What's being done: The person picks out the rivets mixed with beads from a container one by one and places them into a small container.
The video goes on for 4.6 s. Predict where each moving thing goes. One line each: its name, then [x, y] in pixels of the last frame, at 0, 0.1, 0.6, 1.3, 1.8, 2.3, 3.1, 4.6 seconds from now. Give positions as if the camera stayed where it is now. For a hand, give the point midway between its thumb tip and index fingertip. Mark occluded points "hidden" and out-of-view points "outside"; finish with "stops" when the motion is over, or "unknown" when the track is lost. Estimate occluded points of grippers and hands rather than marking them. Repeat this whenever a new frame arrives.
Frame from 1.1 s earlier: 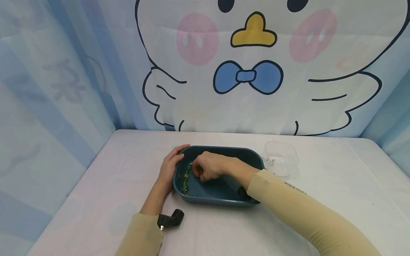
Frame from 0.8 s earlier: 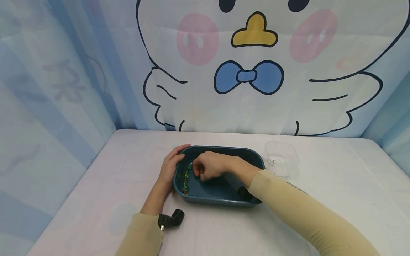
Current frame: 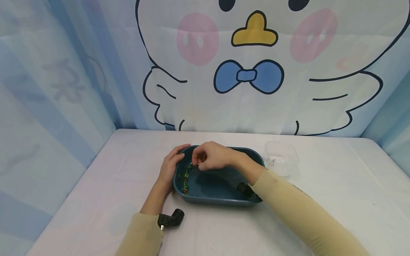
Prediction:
small metal rivet: [197, 166] [198, 163] [199, 155] [213, 140] [234, 135] [260, 138] [279, 144] hidden
right hand: [199, 165] [200, 164] [200, 157] [213, 143] [235, 138] [261, 140] [279, 145] [281, 144]

